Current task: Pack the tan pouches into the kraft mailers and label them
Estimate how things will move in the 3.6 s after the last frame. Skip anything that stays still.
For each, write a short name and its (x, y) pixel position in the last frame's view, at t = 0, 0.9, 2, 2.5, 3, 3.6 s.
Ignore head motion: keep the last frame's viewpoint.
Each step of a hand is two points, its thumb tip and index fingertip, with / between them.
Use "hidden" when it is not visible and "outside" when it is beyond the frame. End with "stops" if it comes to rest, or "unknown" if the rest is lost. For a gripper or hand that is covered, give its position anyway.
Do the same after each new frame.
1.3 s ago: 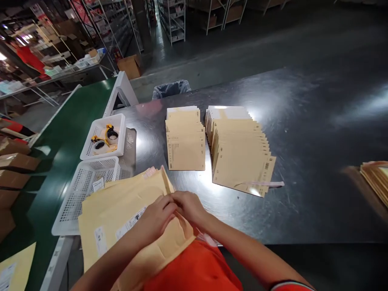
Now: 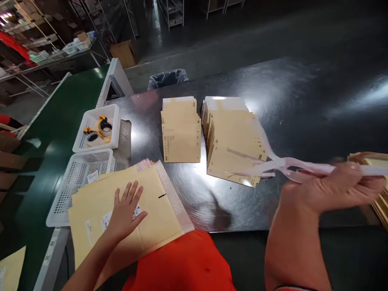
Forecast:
kraft bubble mailer with label: hidden (125, 219) hidden outside stops
kraft bubble mailer with label: hidden hidden (140, 214) (124, 217) (123, 208) (120, 212)
flat tan pouch: (182, 145) (182, 145) (182, 145) (183, 149) (181, 152) (192, 158)
bunch of pink peel-off strips: hidden (187, 213) (196, 203) (199, 173) (199, 177) (209, 192)

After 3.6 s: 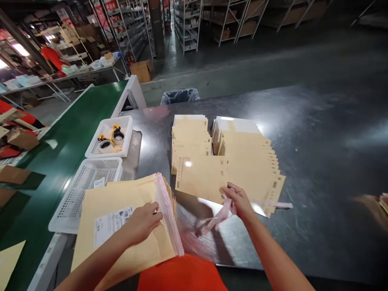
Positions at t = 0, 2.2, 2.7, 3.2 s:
kraft bubble mailer with label: (124, 226) hidden (135, 216) (131, 219)
bunch of pink peel-off strips: (218, 217) hidden hidden (188, 242)

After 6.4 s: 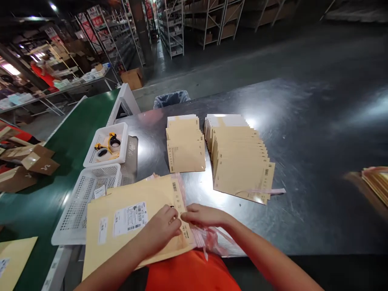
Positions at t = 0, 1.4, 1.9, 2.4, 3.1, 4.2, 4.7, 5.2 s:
kraft bubble mailer with label: (133, 225) (99, 229) (123, 230) (133, 229) (128, 225) hidden (14, 257) (14, 257)
flat tan pouch: (187, 156) (187, 156) (187, 156) (187, 156) (187, 156) (187, 156) (188, 158) (196, 172)
bunch of pink peel-off strips: hidden hidden (227, 222) (265, 165) hidden (193, 229) (203, 185) (222, 200)
left hand: (176, 229)/(177, 230) (173, 225)/(175, 219) (154, 224)/(151, 203) (150, 224)/(149, 204) (152, 222)/(150, 201) unknown

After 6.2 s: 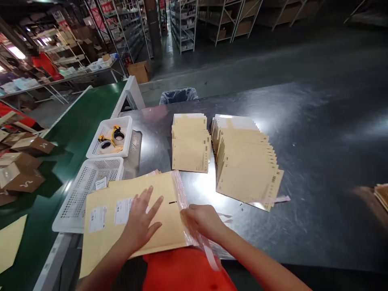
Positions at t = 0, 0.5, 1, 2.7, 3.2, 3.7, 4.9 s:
kraft bubble mailer with label: (135, 220) (136, 218) (139, 219) hidden (25, 228) stops
kraft bubble mailer with label: hidden hidden hidden (124, 223) (128, 223) (126, 220) (135, 229)
flat tan pouch: (190, 156) (190, 156) (190, 156) (190, 156) (189, 159) (188, 185) hidden
bunch of pink peel-off strips: (211, 242) (207, 242) (278, 168) (200, 207) (209, 188) (213, 235) (200, 257)
left hand: (156, 217)/(163, 200) (151, 219)/(153, 200) (152, 218)/(154, 200) unknown
right hand: (189, 218)/(187, 222) (194, 222)/(198, 230) (241, 191)/(239, 199) (196, 178)/(197, 181) (198, 168)/(201, 168) (212, 189)/(205, 192) (177, 230)/(178, 234)

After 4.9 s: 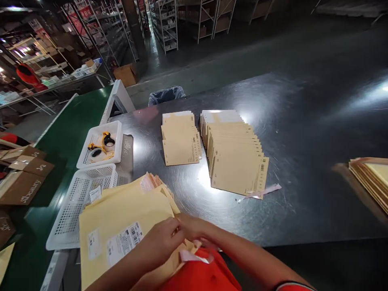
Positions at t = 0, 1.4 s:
bunch of pink peel-off strips: (197, 255) (203, 238)
left hand: (175, 228)/(177, 236) (149, 223)/(148, 203)
right hand: (173, 231)/(175, 234) (174, 211)/(179, 213)

